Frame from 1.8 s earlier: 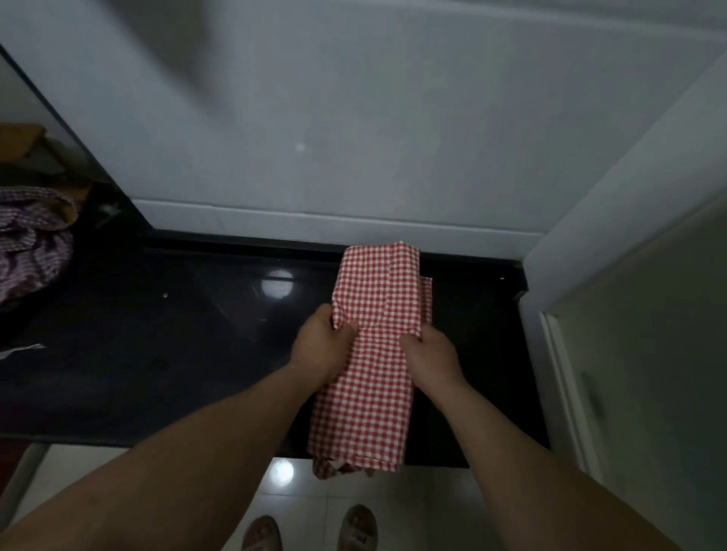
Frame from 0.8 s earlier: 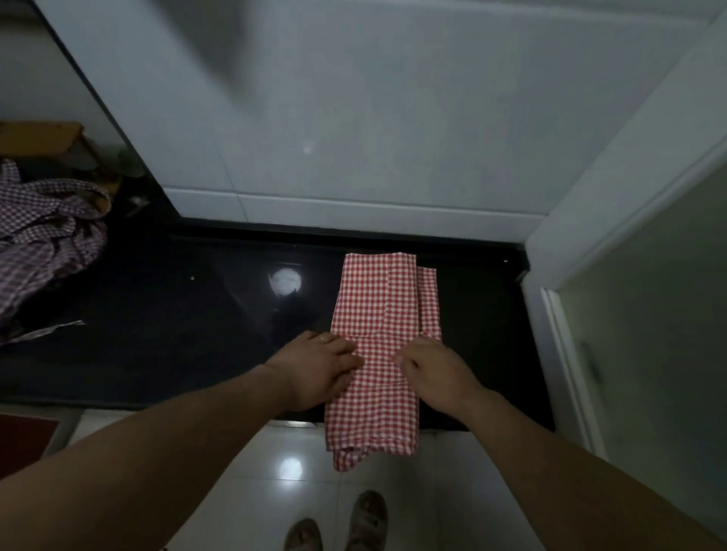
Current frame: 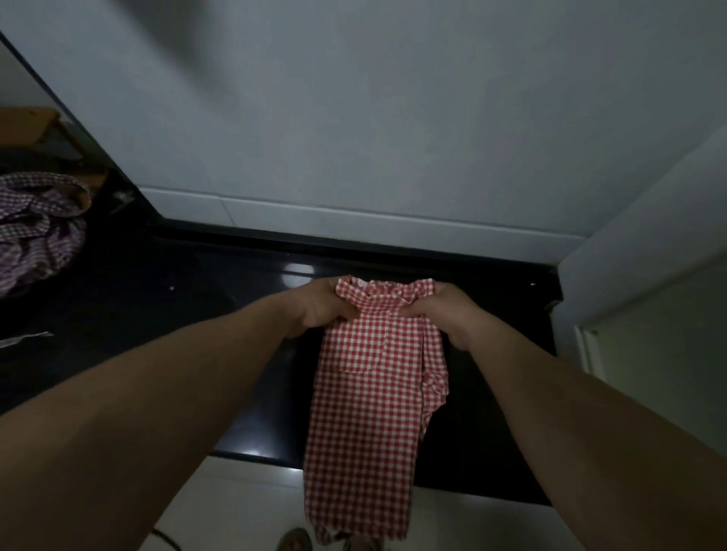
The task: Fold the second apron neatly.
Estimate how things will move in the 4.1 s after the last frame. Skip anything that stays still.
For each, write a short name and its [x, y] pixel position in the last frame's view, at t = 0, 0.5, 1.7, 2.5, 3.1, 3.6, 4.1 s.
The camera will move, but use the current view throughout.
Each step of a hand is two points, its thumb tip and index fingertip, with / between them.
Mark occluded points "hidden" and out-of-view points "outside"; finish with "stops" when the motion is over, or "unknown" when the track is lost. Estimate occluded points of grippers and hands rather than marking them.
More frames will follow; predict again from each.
red and white gingham apron: [373, 392] [367, 373] [357, 385] [320, 326] [322, 312] [331, 321] [290, 326]
left hand: [361, 318]/[368, 303] [367, 294]/[373, 289] [345, 362]/[371, 332] [369, 387]/[378, 365] [358, 334]/[364, 293] [347, 361]/[354, 331] [223, 323]/[214, 325]
right hand: [401, 317]/[399, 304] [388, 315]/[381, 291] [378, 316]/[386, 300] [324, 327]/[343, 303] [345, 365]/[345, 379] [356, 302]/[385, 300] [279, 315]/[288, 299]

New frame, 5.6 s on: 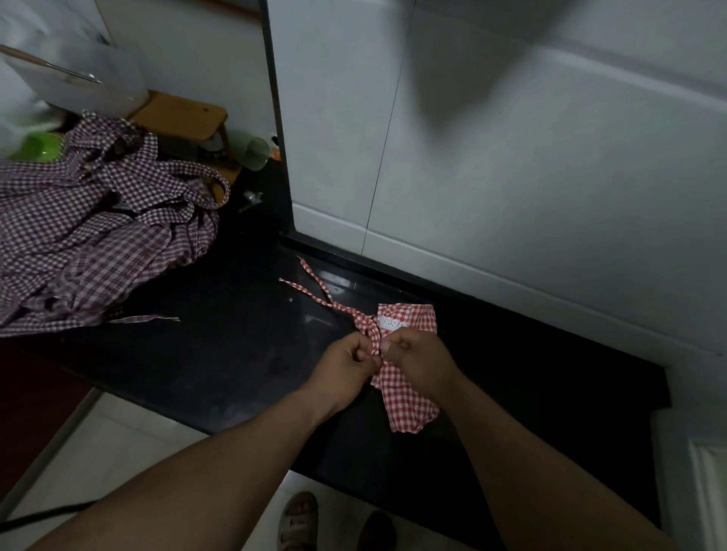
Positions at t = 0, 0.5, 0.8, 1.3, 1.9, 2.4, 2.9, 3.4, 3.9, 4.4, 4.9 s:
red and white gingham apron: [403, 364] [401, 363] [408, 366] [424, 346] [447, 414] [413, 411] [391, 418] [378, 438] [381, 449] [405, 416] [410, 399]
left hand: [378, 363]/[371, 364] [369, 335]/[366, 350] [399, 341]/[398, 352] [428, 347]/[424, 317] [442, 432]/[449, 410] [421, 410]/[415, 409] [436, 391]/[437, 383] [436, 391]/[435, 365] [389, 429]/[362, 377] [402, 412]/[376, 366] [404, 383]/[387, 317]
right hand: [385, 345]/[381, 350] [405, 336]/[395, 342] [421, 340]/[406, 347] [467, 365]/[456, 372] [439, 360]/[431, 374] [438, 390]/[421, 397] [408, 389]/[399, 376] [397, 390]/[385, 391] [387, 394]/[375, 390] [416, 393]/[413, 381] [410, 370]/[398, 366]

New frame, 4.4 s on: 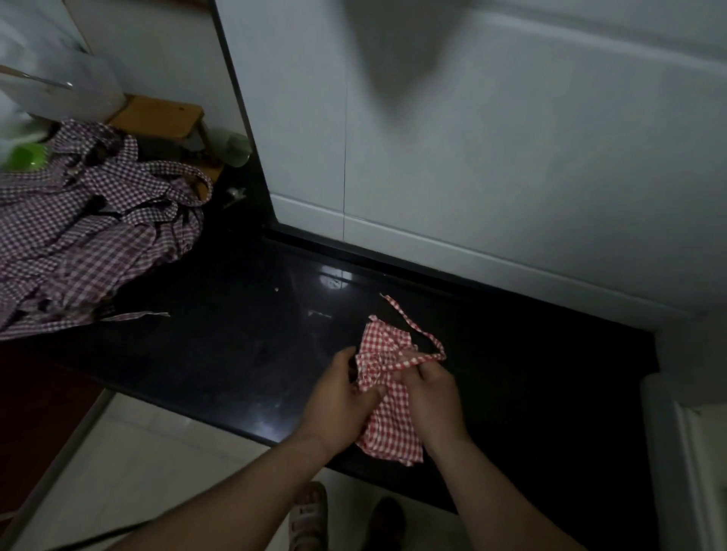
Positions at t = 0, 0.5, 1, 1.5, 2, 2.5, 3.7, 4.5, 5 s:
red and white gingham apron: [389, 392] [392, 376] [393, 374] [390, 377] [383, 373] [377, 373] [384, 374] [370, 380] [363, 374]
left hand: [384, 388]/[359, 346] [386, 360]/[367, 298] [395, 351]/[390, 363] [402, 356]/[394, 347] [390, 352]/[385, 353] [386, 349]/[384, 356] [378, 321]/[377, 325] [357, 357]/[359, 355] [344, 353]/[346, 351]
right hand: [399, 370]/[395, 358] [392, 348]/[380, 345] [406, 345]/[398, 348] [404, 357]/[400, 353] [401, 353]/[389, 355] [393, 351]/[383, 352] [444, 332]/[425, 338] [385, 344]/[376, 358] [347, 358]/[345, 360]

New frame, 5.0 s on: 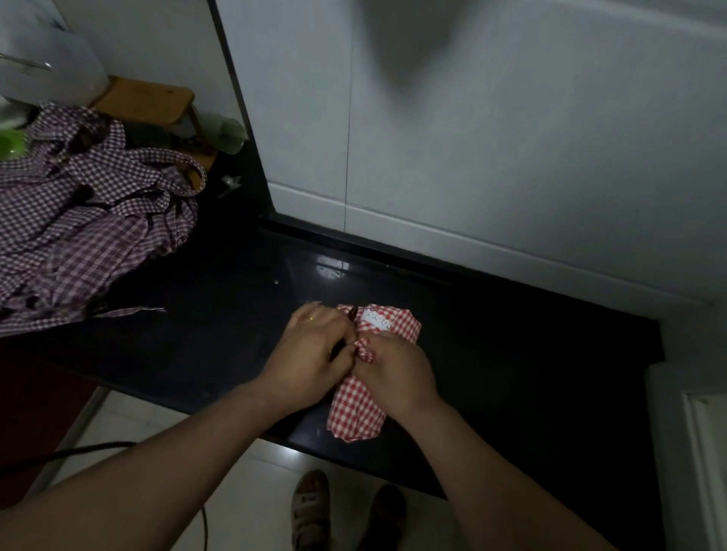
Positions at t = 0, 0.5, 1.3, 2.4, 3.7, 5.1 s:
red and white gingham apron: [369, 369] [370, 366] [378, 366] [406, 366] [397, 349] [437, 368]
left hand: [350, 348]/[351, 347] [347, 342]/[342, 345] [378, 339]/[365, 337] [385, 336]/[389, 351] [364, 321]/[359, 338] [422, 336]/[405, 341]
right hand: [352, 353]/[350, 355] [362, 337]/[360, 361] [372, 344]/[364, 339] [409, 351]/[405, 339] [499, 368]/[496, 384] [419, 351]/[407, 352]

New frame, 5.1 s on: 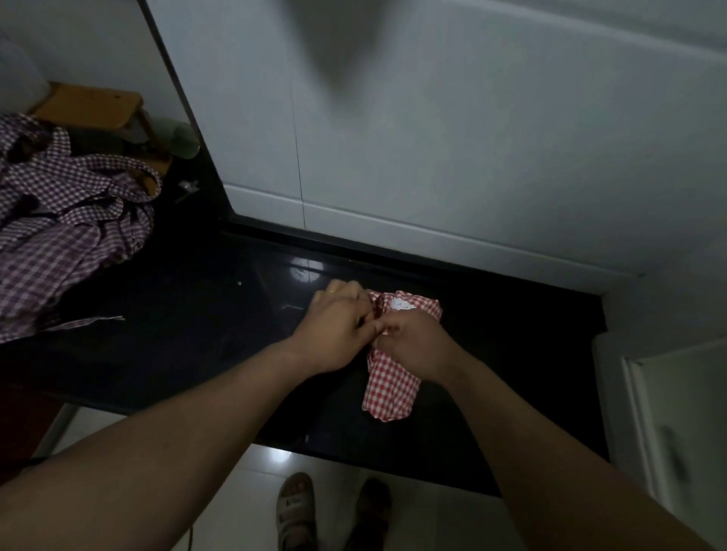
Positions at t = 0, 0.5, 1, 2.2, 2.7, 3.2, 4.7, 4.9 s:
red and white gingham apron: [398, 352] [408, 343] [416, 350] [426, 369] [425, 368] [428, 367] [435, 365] [437, 363]
left hand: [381, 323]/[365, 329] [385, 330]/[384, 343] [402, 333]/[392, 338] [402, 364]/[404, 365] [394, 363]/[393, 368] [411, 365]/[410, 360] [411, 368]/[411, 370] [413, 367]/[411, 370]
right hand: [380, 338]/[369, 340] [395, 320]/[394, 321] [405, 327]/[401, 322] [414, 355]/[410, 352] [424, 360]/[427, 362] [421, 377]/[425, 372] [437, 358]/[436, 377] [436, 358]/[436, 375]

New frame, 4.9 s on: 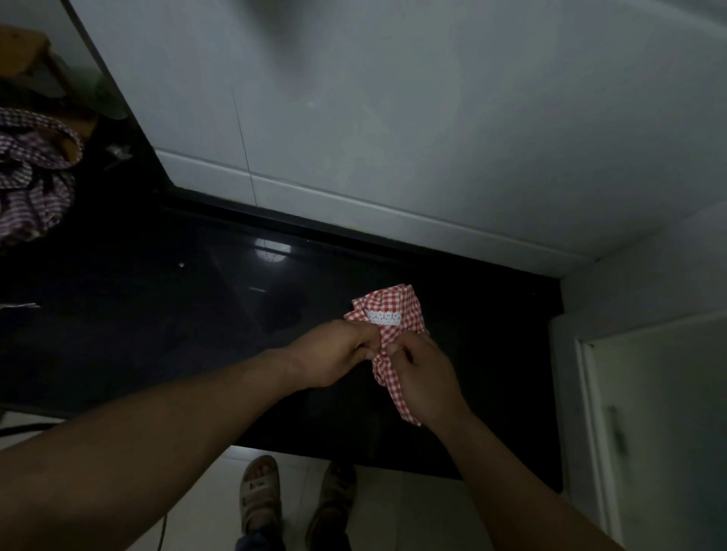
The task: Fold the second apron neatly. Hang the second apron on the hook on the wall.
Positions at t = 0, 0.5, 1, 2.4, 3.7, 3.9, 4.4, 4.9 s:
red and white gingham apron: [395, 350] [394, 351] [401, 352] [497, 238] hidden hidden hidden hidden
left hand: [371, 353]/[369, 358] [360, 357]/[363, 352] [361, 346]/[361, 337] outside unknown
right hand: [395, 345]/[393, 362] [403, 351]/[396, 367] [433, 337]/[431, 346] [646, 91]/[627, 85] unknown

